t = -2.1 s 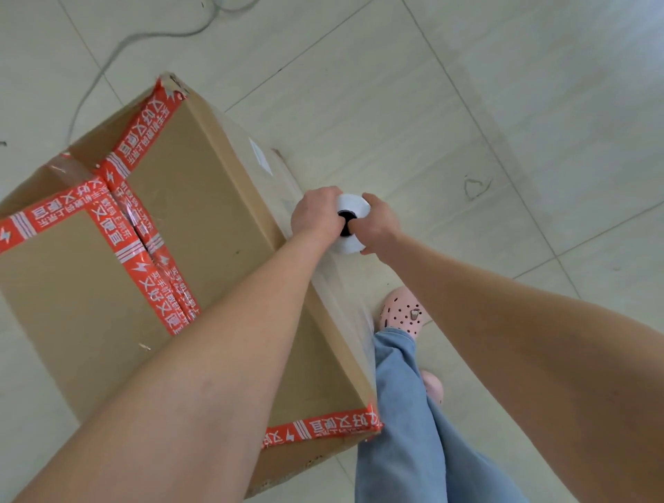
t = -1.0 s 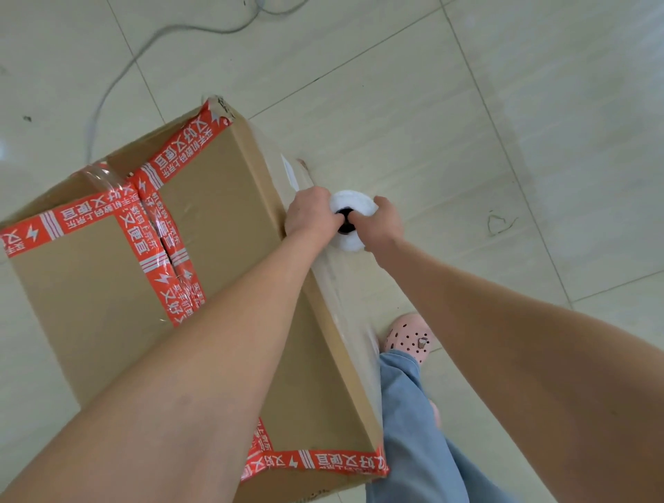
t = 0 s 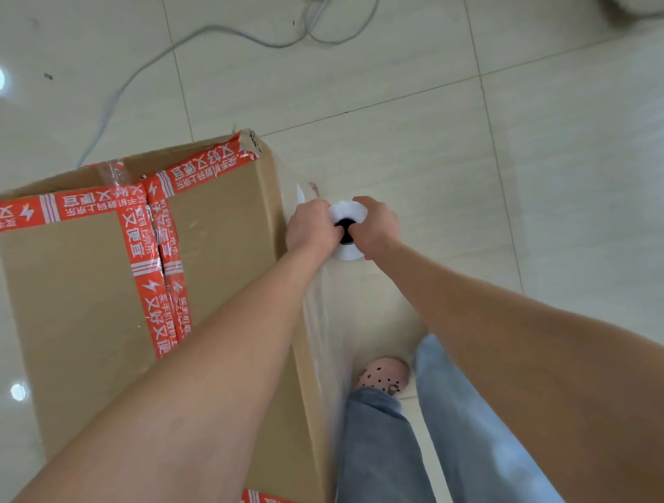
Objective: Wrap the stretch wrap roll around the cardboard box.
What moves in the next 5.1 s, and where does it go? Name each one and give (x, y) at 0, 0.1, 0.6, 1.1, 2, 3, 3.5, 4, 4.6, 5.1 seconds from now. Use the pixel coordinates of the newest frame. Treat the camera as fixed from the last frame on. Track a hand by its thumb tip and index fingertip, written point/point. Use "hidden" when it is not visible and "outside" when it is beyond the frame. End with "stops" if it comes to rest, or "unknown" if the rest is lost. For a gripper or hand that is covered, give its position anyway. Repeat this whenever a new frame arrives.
white stretch wrap roll: (345, 230) (346, 227) (345, 214) (342, 196) (330, 160) (278, 112) (269, 104) (240, 97) (198, 113) (186, 104)
left hand: (331, 226)/(330, 228) (333, 224)/(329, 224) (329, 209)/(326, 207) (325, 184)/(327, 176) (310, 147)/(316, 144) (264, 116)/(254, 111) (250, 100)/(250, 99) (221, 94)/(220, 88) (187, 118)/(173, 120) (173, 103)/(169, 103)
right hand: (356, 227)/(352, 198) (358, 219)/(350, 191) (354, 208)/(342, 191) (343, 201)/(345, 189) (334, 156)/(342, 136) (287, 103)/(272, 96) (276, 97)/(268, 90) (242, 97)/(252, 80) (198, 107)/(219, 84) (183, 93)/(176, 90)

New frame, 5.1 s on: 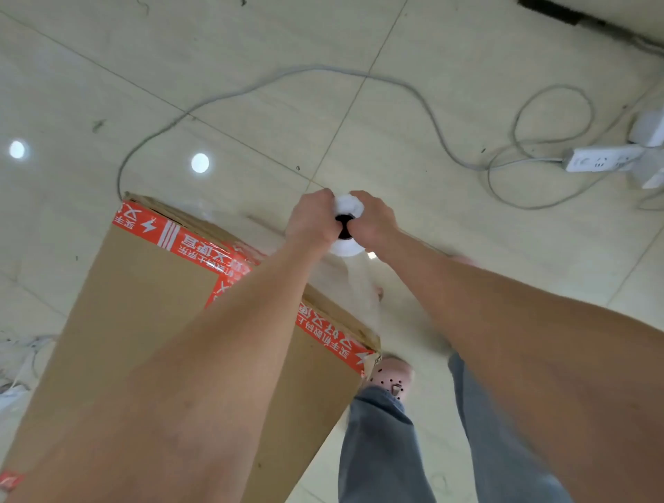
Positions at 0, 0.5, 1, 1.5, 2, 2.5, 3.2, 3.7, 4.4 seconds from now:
white stretch wrap roll: (344, 225) (317, 207) (292, 198) (283, 192) (261, 185) (250, 184) (228, 161) (187, 162) (151, 173)
left hand: (334, 218)/(331, 212) (307, 202)/(292, 195) (284, 198)/(276, 201) (269, 191)/(258, 178) (244, 191)/(243, 189) (227, 180)/(233, 178) (203, 155)/(212, 150) (175, 166)/(160, 169) (148, 181)/(139, 187)
right hand: (350, 221)/(345, 198) (318, 213)/(340, 186) (300, 186)/(286, 163) (288, 190)/(293, 169) (264, 174)/(258, 153) (244, 180)/(253, 163) (229, 162)/(229, 153) (185, 156)/(201, 131) (145, 161)/(145, 144)

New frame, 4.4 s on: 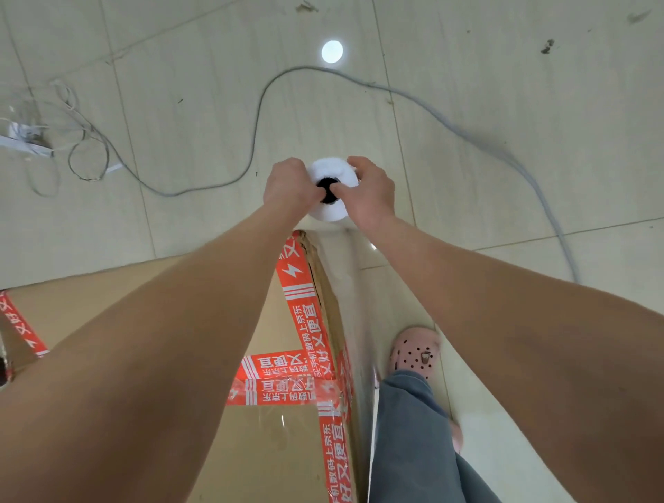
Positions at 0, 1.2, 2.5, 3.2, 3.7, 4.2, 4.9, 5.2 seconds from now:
white stretch wrap roll: (329, 190) (307, 167) (234, 174) (200, 183) (206, 184) (179, 199) (144, 206) (138, 205)
left hand: (319, 192)/(307, 189) (292, 164)/(284, 143) (225, 174)/(214, 168) (192, 185)/(191, 184) (188, 186)/(188, 183) (164, 201)/(158, 206) (131, 212)/(131, 221) (121, 210)/(119, 205)
right hand: (337, 184)/(348, 158) (312, 154)/(302, 132) (226, 161)/(202, 150) (190, 170)/(173, 170) (199, 173)/(191, 162) (173, 200)/(187, 179) (140, 202)/(143, 177) (133, 202)/(132, 197)

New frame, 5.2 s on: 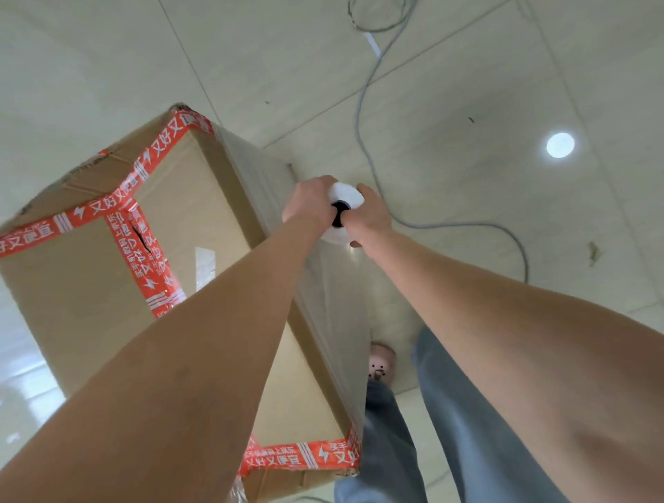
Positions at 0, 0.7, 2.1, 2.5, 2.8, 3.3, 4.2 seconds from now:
white stretch wrap roll: (340, 214) (327, 176) (278, 106) (251, 92) (218, 93) (216, 85) (161, 83)
left hand: (329, 203)/(334, 184) (313, 171)/(305, 165) (257, 96)/(260, 85) (235, 90)/(228, 86) (205, 89)/(199, 86) (196, 81)/(194, 78) (154, 92)/(150, 95)
right hand: (343, 214)/(347, 193) (331, 174)/(344, 147) (271, 111)/(295, 96) (256, 84)/(252, 72) (216, 78)/(236, 45) (218, 79)/(222, 61) (162, 72)/(158, 67)

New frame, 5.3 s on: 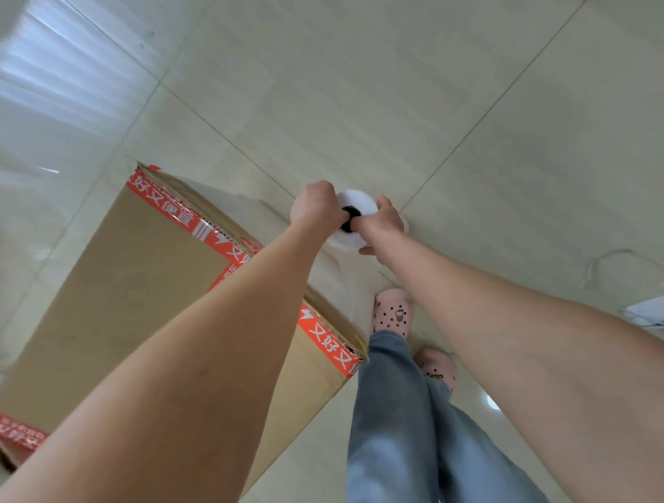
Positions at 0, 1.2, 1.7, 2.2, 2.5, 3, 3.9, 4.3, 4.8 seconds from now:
white stretch wrap roll: (351, 219) (300, 197) (314, 187) (285, 178) (273, 165) (240, 156) (189, 122) (173, 144) (144, 145)
left hand: (342, 213)/(332, 210) (251, 173)/(241, 178) (306, 175)/(304, 157) (273, 172)/(266, 172) (258, 160)/(257, 159) (224, 151)/(222, 146) (178, 122)/(160, 124) (158, 135)/(159, 127) (131, 153)/(121, 154)
right hand: (350, 222)/(376, 199) (308, 193)/(308, 176) (318, 180)/(317, 171) (286, 174)/(297, 166) (277, 154)/(277, 145) (240, 151)/(245, 149) (193, 113)/(191, 111) (166, 136)/(187, 132) (142, 146)/(165, 131)

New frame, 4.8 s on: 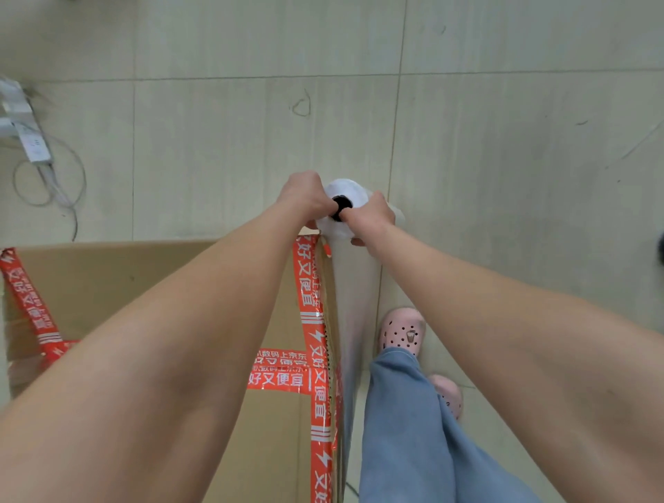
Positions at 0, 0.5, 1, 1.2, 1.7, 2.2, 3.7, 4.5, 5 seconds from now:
white stretch wrap roll: (341, 208) (309, 199) (288, 179) (269, 165) (247, 173) (226, 177) (149, 202) (124, 192) (106, 215)
left hand: (326, 206)/(319, 207) (301, 190)/(295, 186) (275, 184)/(271, 191) (260, 170)/(254, 179) (233, 180)/(231, 182) (210, 180)/(203, 181) (141, 208)/(138, 212) (108, 201)/(109, 208) (85, 218)/(96, 216)
right hand: (340, 211)/(366, 201) (315, 186)/(323, 163) (293, 163)/(281, 142) (275, 161)/(282, 152) (248, 160)/(236, 155) (230, 166)/(223, 162) (141, 185)/(132, 187) (114, 184)/(117, 173) (103, 203)/(110, 206)

